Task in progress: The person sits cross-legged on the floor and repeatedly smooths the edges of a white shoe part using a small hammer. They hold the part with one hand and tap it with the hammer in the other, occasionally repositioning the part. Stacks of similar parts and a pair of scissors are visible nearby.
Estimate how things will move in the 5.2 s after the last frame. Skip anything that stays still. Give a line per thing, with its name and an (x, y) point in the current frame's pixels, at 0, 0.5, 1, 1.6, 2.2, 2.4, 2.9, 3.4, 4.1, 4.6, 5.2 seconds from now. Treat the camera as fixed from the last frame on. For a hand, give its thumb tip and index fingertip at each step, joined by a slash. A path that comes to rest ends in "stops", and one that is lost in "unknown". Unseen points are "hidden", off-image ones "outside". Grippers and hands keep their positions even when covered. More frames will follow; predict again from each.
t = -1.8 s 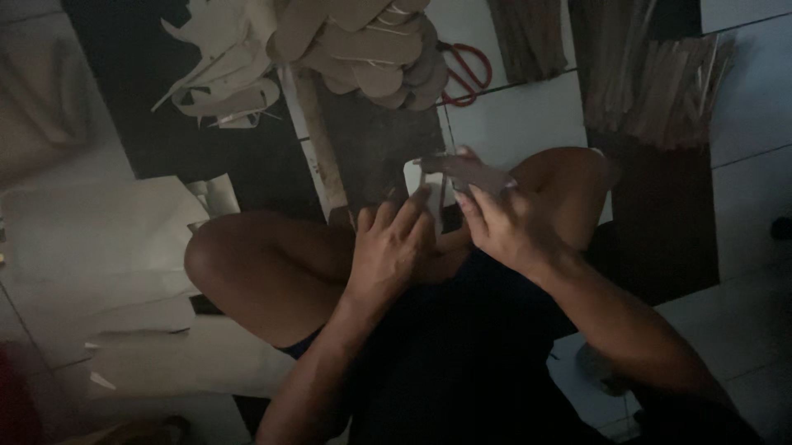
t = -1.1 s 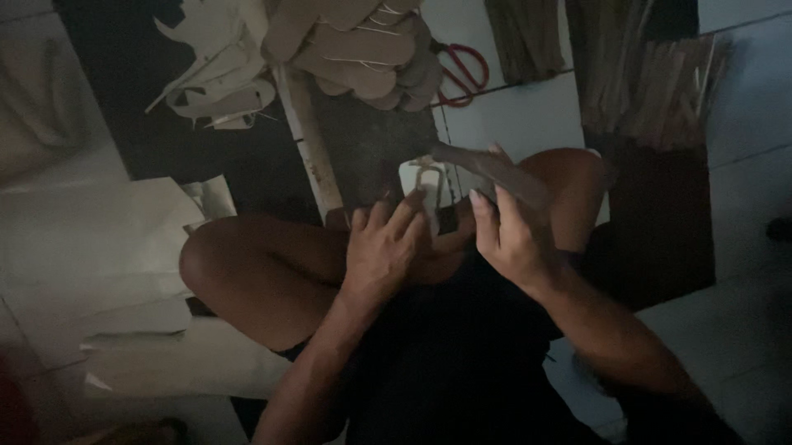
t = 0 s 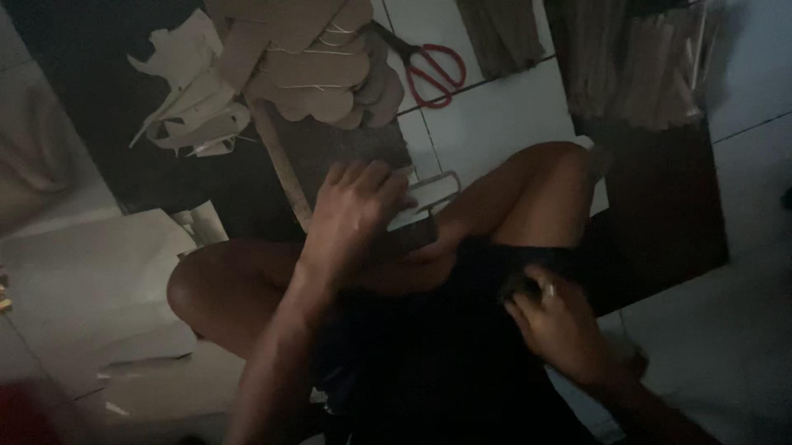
white and tan oval shoe part: (424, 197) (424, 202) (428, 208) (437, 207) (440, 208) (438, 211) (441, 209) (440, 210) (439, 214) (436, 219) (431, 220)
left hand: (402, 202)/(399, 186) (411, 199)/(410, 176) stops
right hand: (513, 300)/(513, 278) (436, 194)/(436, 188) (438, 201)/(439, 196) (434, 194)/(437, 194) (435, 190)/(436, 191) (439, 195)/(439, 193) (436, 188)/(437, 191) (435, 187)/(434, 188) (437, 186)/(434, 186) (438, 196)/(438, 192) (438, 194)/(434, 189)

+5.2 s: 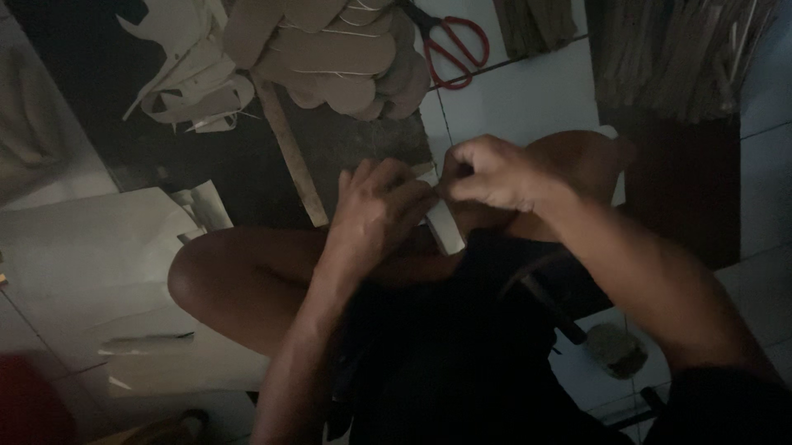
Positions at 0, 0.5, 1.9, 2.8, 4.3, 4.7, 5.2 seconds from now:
white and tan oval shoe part: (443, 224) (441, 225) (429, 226) (423, 224) (428, 213) stops

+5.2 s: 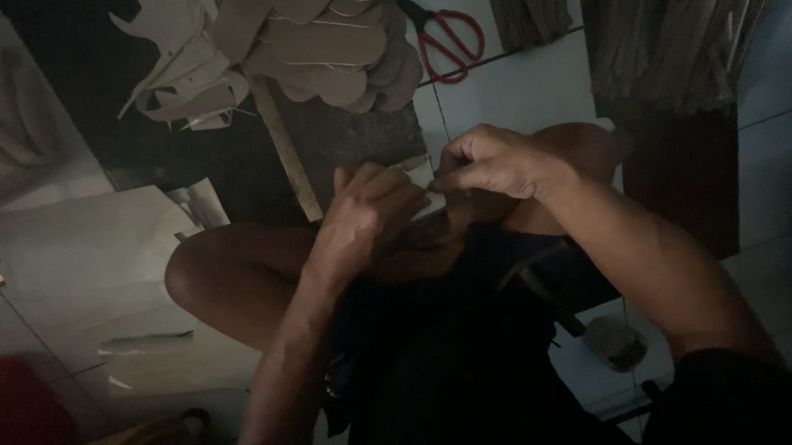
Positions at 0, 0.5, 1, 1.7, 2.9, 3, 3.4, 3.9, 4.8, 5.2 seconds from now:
small hammer: (537, 287) (537, 287) (537, 287) (537, 287) (555, 246) (543, 226) (464, 206) (453, 201) (469, 169) (491, 161)
white and tan oval shoe part: (428, 204) (429, 197) (426, 208) (430, 209) (424, 194) (425, 189) (424, 191) (426, 174) (427, 185) (419, 180)
left hand: (415, 209)/(421, 197) (420, 207)/(412, 201) (415, 216)/(408, 195) (416, 222)/(420, 198) (416, 226)/(423, 200) (417, 227)/(426, 200) (432, 229)/(425, 212) (426, 226)/(425, 207) stops
right hand: (438, 189)/(443, 188) (443, 183)/(442, 178) (434, 183)/(437, 173) (437, 184)/(439, 175) (538, 268)/(545, 258) (515, 242)/(520, 228) (450, 210)/(456, 187) (454, 216)/(459, 203) (457, 188)/(474, 184) (462, 189)/(479, 176)

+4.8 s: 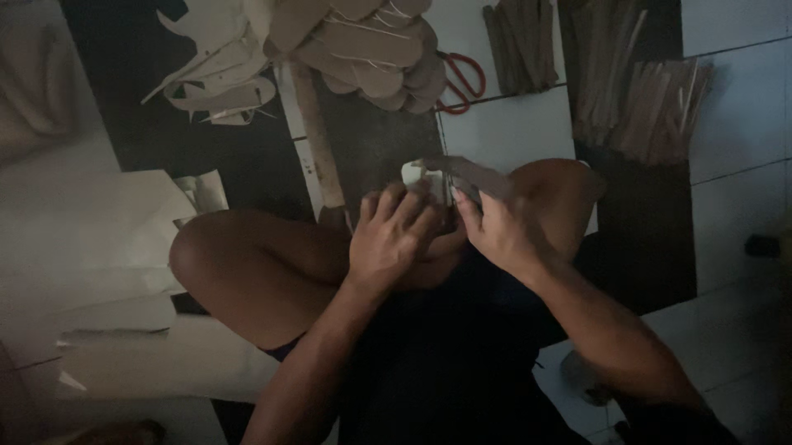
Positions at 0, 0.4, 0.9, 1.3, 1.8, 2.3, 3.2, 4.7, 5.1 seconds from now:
small hammer: (474, 177) (495, 170) (490, 194) (521, 270) (513, 281) (505, 291) stops
white and tan oval shoe part: (434, 189) (427, 185) (428, 187) (424, 186) (536, 224) (614, 214) hidden hidden hidden
left hand: (427, 224)/(430, 206) (427, 225)/(429, 207) (423, 223)/(428, 201) (426, 229)/(426, 198) (503, 239)/(498, 223) (366, 221)/(365, 197) (334, 28)/outside (389, 198)/(395, 171) (386, 200)/(398, 179)
right hand: (461, 195)/(474, 195) (466, 194)/(480, 187) (469, 213)/(483, 204) (524, 285)/(540, 269) (541, 271)/(537, 257) (626, 211)/(612, 208) (563, 243)/(566, 238) (432, 188)/(416, 166) (427, 187)/(419, 178)

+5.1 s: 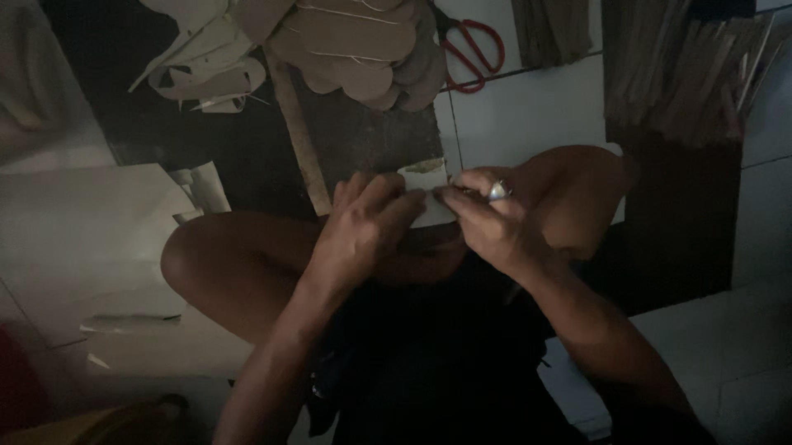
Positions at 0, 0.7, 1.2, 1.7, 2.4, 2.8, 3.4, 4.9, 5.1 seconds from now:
white and tan oval shoe part: (431, 205) (457, 195) (455, 193) (455, 194) (454, 215) (459, 216) (456, 221) stops
left hand: (410, 214)/(422, 194) (436, 223)/(443, 198) (429, 219)/(446, 193) (449, 225)/(447, 192) (427, 204)/(434, 189) (436, 206)/(433, 190) stops
right hand: (453, 198)/(444, 190) (451, 178)/(453, 176) (460, 165)/(456, 176) (468, 161)/(470, 154) (453, 198)/(459, 197) stops

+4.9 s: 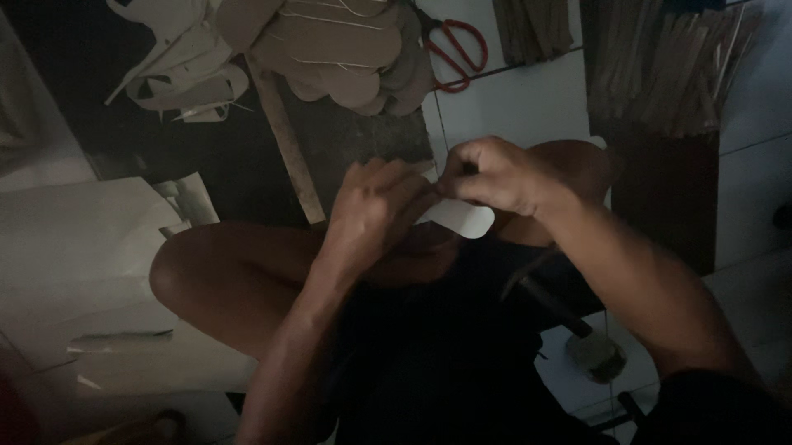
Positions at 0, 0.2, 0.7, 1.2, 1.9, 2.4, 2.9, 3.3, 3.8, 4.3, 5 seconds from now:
white and tan oval shoe part: (455, 216) (454, 220) (451, 224) (449, 225) (437, 227) (432, 229) (426, 230) (423, 230) stops

